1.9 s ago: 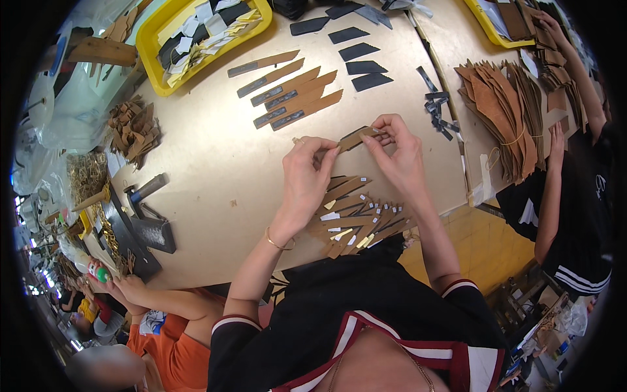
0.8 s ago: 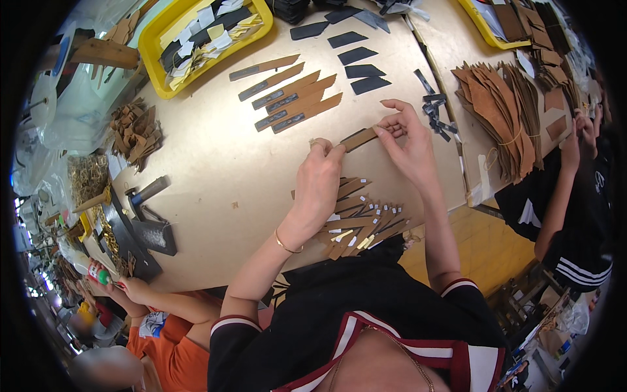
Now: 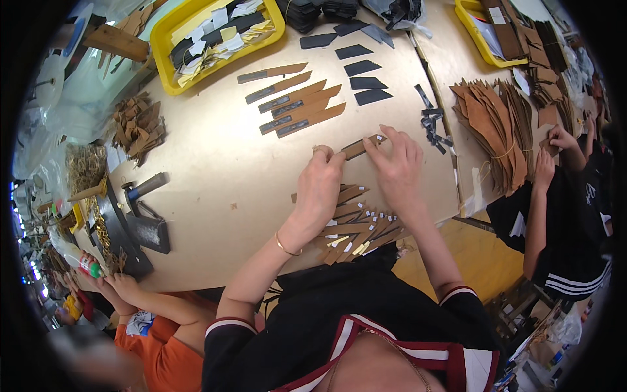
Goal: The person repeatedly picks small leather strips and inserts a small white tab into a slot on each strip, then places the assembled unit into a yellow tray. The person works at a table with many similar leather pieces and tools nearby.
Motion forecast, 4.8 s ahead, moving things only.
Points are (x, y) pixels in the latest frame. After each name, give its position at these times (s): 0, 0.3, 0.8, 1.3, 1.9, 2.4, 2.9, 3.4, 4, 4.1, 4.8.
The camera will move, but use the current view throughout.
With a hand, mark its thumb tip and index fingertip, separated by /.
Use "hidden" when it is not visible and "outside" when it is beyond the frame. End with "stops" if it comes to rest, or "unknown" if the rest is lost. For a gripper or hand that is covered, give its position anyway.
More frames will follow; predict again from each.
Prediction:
brown leather strip: (350, 152) (351, 150) (352, 153) (352, 153) (357, 149) (356, 148) (353, 150) (356, 148) (349, 151) (351, 150) (325, 186)
yellow paper tab: hidden hidden hidden hidden hidden hidden (243, 46) (342, 157) (342, 153) (339, 157) (316, 183)
left hand: (339, 163)/(342, 156) (340, 158)/(340, 146) (338, 169)/(342, 153) (338, 175)/(347, 159) (240, 45)/(231, 42) (249, 32)/(244, 26) (246, 55)/(245, 51) (321, 160)/(330, 151) (331, 160)/(336, 148) (323, 159)/(339, 147) (300, 127)/(302, 120)
right hand: (378, 154)/(371, 138) (358, 177)/(352, 152) (357, 148)/(360, 135) (363, 145)/(367, 138) (360, 144)/(365, 137) (360, 144)/(363, 136) (357, 145)/(361, 136) (357, 144)/(362, 135) (359, 174)/(350, 156) (360, 176)/(350, 157) (348, 150)/(348, 121)

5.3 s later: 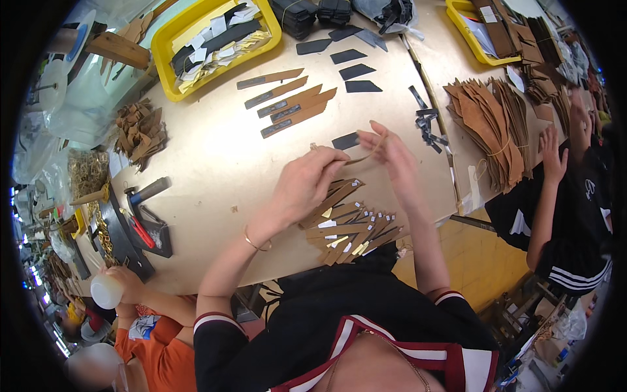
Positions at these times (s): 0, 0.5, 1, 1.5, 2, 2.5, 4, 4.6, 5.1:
brown leather strip: (347, 162) (339, 151) (339, 146) (339, 146) (340, 145) stops
left hand: (336, 162)/(341, 159) (330, 146)/(330, 144) (329, 146)/(327, 145) (328, 148)/(326, 148) (329, 147)/(326, 147) (329, 148)/(327, 147) (297, 122)/(299, 111) (214, 65)/(215, 62) (228, 46)/(228, 48)
right hand: (386, 142)/(371, 125) (353, 147)/(353, 126) (353, 138)/(353, 124) (352, 139)/(354, 122) (363, 138)/(367, 117) (368, 136)/(370, 119) (349, 143)/(351, 137) stops

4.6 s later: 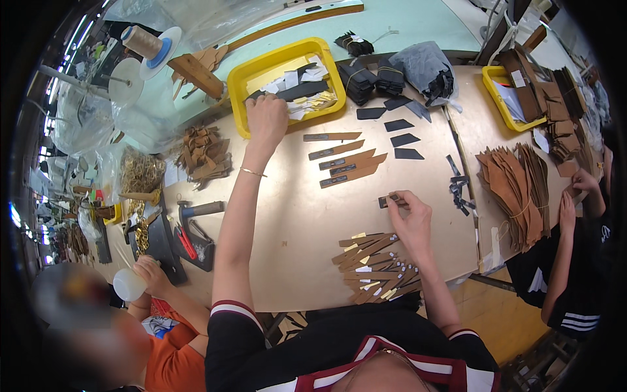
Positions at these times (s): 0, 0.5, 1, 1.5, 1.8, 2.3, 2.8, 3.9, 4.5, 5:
brown leather strip: (387, 201) (388, 201) (387, 199) (388, 199) (387, 200) (386, 201) (376, 202) (365, 233) hidden hidden
brown leather strip: (349, 176) (349, 176) (349, 176) (349, 176) (349, 176) (349, 176) (349, 176) (388, 205) (381, 192) (381, 192)
yellow paper tab: hidden hidden (374, 203) (376, 205) (377, 204) (379, 206) (378, 198) hidden (351, 231) (351, 231)
left hand: (282, 113)/(283, 109) (296, 98)/(295, 99) (356, 209)/(372, 201) (357, 207)/(375, 199) (360, 204)/(376, 198) (361, 204)/(375, 198) (333, 194)/(348, 178) (376, 205)/(379, 200) (371, 188)/(368, 188) (370, 189)/(368, 188)
right hand: (392, 202)/(394, 196) (392, 200)/(394, 195) (392, 199)/(394, 196) (392, 198)/(394, 196) (392, 198)/(394, 195) (388, 204)/(391, 196) (374, 212)/(382, 198) (413, 199)/(409, 180) (391, 193)/(393, 187) (389, 193)/(391, 188)

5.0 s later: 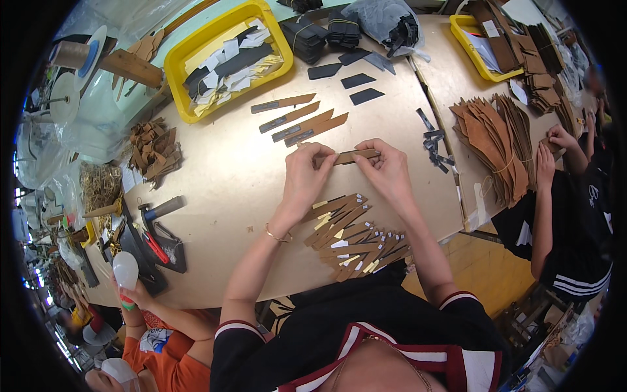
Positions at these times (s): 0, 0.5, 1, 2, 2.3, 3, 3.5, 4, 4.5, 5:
left hand: (335, 155)/(332, 154) (336, 155)/(332, 153) (336, 155)/(332, 155) (330, 157)/(332, 150) (336, 169)/(340, 160) (265, 63)/(260, 60) (238, 68)/(237, 68) (322, 168)/(330, 155) (332, 172)/(334, 158) (334, 172)/(339, 157)
right hand: (356, 157)/(358, 150) (369, 153)/(373, 140) (377, 155)/(377, 141) (347, 157)/(351, 153) (354, 154)/(354, 149) (354, 152)/(354, 148) (353, 151)/(354, 148) (354, 150)/(355, 146) (353, 148)/(357, 148) (348, 166)/(351, 152)

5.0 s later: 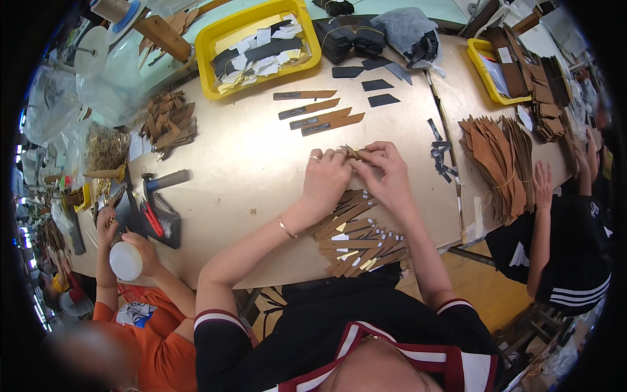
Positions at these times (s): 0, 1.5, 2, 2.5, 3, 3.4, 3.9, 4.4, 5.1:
brown leather strip: (356, 154) (328, 200) hidden hidden hidden hidden hidden hidden hidden
brown leather strip: (333, 124) (334, 123) (352, 139) (362, 169) (363, 161) stops
black slanted patch: (383, 100) (375, 138) (373, 153) stops
yellow paper tab: (350, 152) (326, 195) (326, 195) hidden hidden hidden hidden hidden hidden
left hand: (343, 169)/(349, 155) (329, 131)/(330, 123) (339, 145)/(344, 138) (355, 165)/(356, 164) (353, 161)/(350, 162) stops
right hand: (358, 164)/(362, 151) (368, 156)/(375, 135) (386, 167)/(400, 133) (371, 168)/(375, 141) (372, 158)/(380, 135) (370, 159)/(380, 136) (382, 155)/(393, 130) (389, 153)/(394, 132) (357, 185)/(359, 164)

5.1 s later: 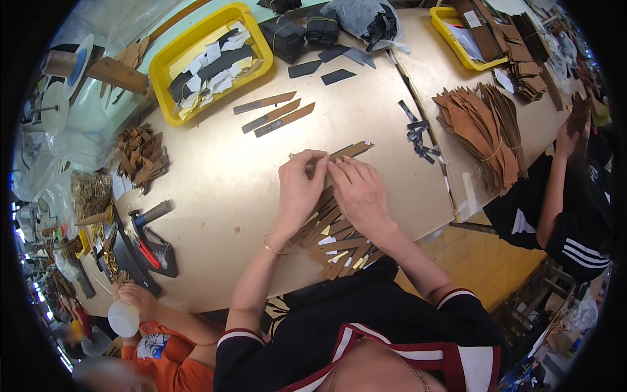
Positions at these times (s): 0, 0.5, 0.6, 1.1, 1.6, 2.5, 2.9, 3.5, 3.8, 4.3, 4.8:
brown leather strip: (335, 157) (340, 158) (340, 158) (343, 155) (342, 156) (343, 154) (337, 156) (340, 152) (317, 192) (303, 212) hidden
brown leather strip: (285, 120) (285, 120) (285, 120) (285, 120) (285, 120) (285, 120) (285, 120) (285, 120) (285, 120) (289, 120) (338, 157)
black slanted patch: (343, 150) (334, 159) (334, 160) (335, 160) (336, 159) (338, 158) hidden hidden hidden hidden hidden
black slanted patch: (337, 76) (337, 76) (337, 76) (337, 76) (337, 76) (337, 76) (337, 76) (337, 76) (337, 76) (340, 107) (336, 144)
white paper tab: hidden hidden hidden hidden (187, 87) (333, 161) (328, 158) hidden hidden hidden hidden
left hand: (325, 160)/(324, 158) (328, 174)/(331, 164) (327, 175)/(331, 165) (264, 101)/(266, 89) (226, 77)/(225, 73) (316, 174)/(327, 166) (320, 173)/(328, 166) (237, 182)/(241, 171) (266, 149)/(263, 139) (289, 128)/(288, 121) (332, 167)/(334, 163)
right hand: (336, 184)/(333, 163) (343, 154)/(344, 148) (344, 154)/(345, 147) (346, 152)/(347, 146) (346, 151)/(345, 145) (345, 150)/(346, 146) (349, 176)/(335, 160) (352, 157)/(351, 139) (332, 182)/(328, 171) (337, 133)/(341, 108) (345, 165)/(341, 140)

